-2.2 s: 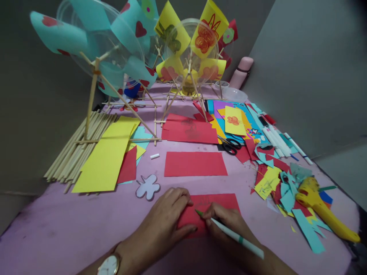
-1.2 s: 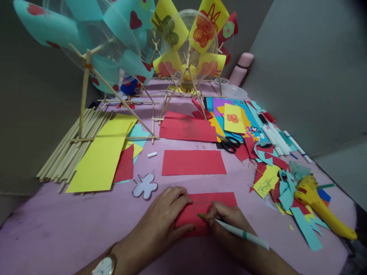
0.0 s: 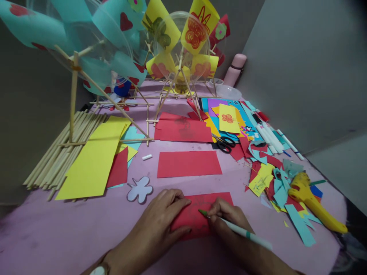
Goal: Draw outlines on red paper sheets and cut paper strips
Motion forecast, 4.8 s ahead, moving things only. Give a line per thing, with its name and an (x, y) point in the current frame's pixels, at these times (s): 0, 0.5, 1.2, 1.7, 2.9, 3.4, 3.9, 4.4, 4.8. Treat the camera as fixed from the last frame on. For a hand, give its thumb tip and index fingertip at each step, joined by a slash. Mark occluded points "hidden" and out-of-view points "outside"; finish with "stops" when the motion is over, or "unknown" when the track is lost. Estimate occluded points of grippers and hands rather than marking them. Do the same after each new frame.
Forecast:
white marker with green tip: (235, 228) (235, 230) (228, 232) (228, 233) (230, 232) (227, 235) (226, 235) (227, 236) (230, 235)
right hand: (210, 218)/(213, 224) (211, 216)/(213, 221) (206, 215)/(205, 222) (207, 215)/(206, 222) (209, 213)/(207, 220) (206, 216)/(205, 223) (204, 218)/(203, 226) stops

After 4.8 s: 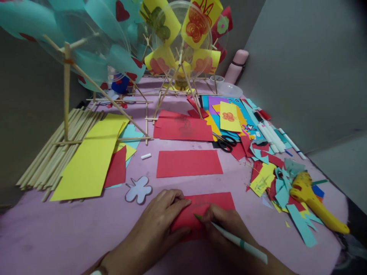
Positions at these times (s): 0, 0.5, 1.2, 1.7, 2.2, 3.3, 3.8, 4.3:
white marker with green tip: (231, 237) (233, 236) (240, 231) (234, 231) (231, 232) (229, 236) (230, 237) (233, 236)
right hand: (206, 220)/(205, 229) (209, 223)/(210, 229) (214, 218)/(215, 225) (212, 216)/(211, 222) (209, 216)/(208, 224) (207, 219)/(203, 226) (208, 221)/(204, 229) (211, 224)/(209, 231)

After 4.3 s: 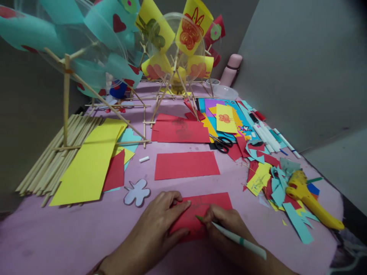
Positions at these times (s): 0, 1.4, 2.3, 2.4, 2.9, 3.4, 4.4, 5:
white marker with green tip: (231, 236) (232, 235) (238, 233) (239, 233) (243, 233) (246, 233) (244, 237) (250, 234)
right hand: (209, 224)/(208, 231) (212, 217)/(207, 223) (217, 214)/(216, 221) (218, 214)/(217, 221) (221, 215)/(222, 222) (222, 218)/(223, 224) (220, 223)/(223, 231) (224, 220)/(226, 227)

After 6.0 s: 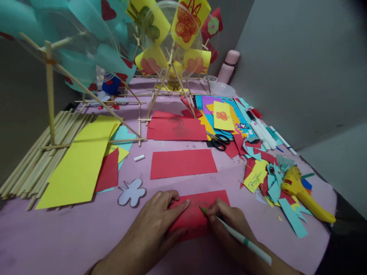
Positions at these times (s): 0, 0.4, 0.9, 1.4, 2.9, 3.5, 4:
white marker with green tip: (235, 235) (232, 233) (235, 233) (240, 232) (232, 237) (228, 238) (226, 238)
right hand: (212, 217)/(212, 225) (211, 216)/(208, 223) (213, 215)/(213, 222) (216, 213)/(218, 221) (211, 217)/(207, 222) (206, 218)/(203, 224) (202, 217)/(201, 227)

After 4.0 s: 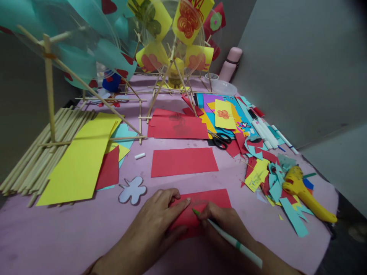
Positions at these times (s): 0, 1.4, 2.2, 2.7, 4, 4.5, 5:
white marker with green tip: (227, 237) (236, 237) (238, 235) (240, 235) (231, 237) (230, 237) (235, 239)
right hand: (203, 215)/(201, 225) (212, 216)/(211, 224) (214, 214)/(215, 222) (217, 215)/(218, 223) (208, 216)/(207, 224) (205, 214)/(203, 226) (210, 218)/(209, 230)

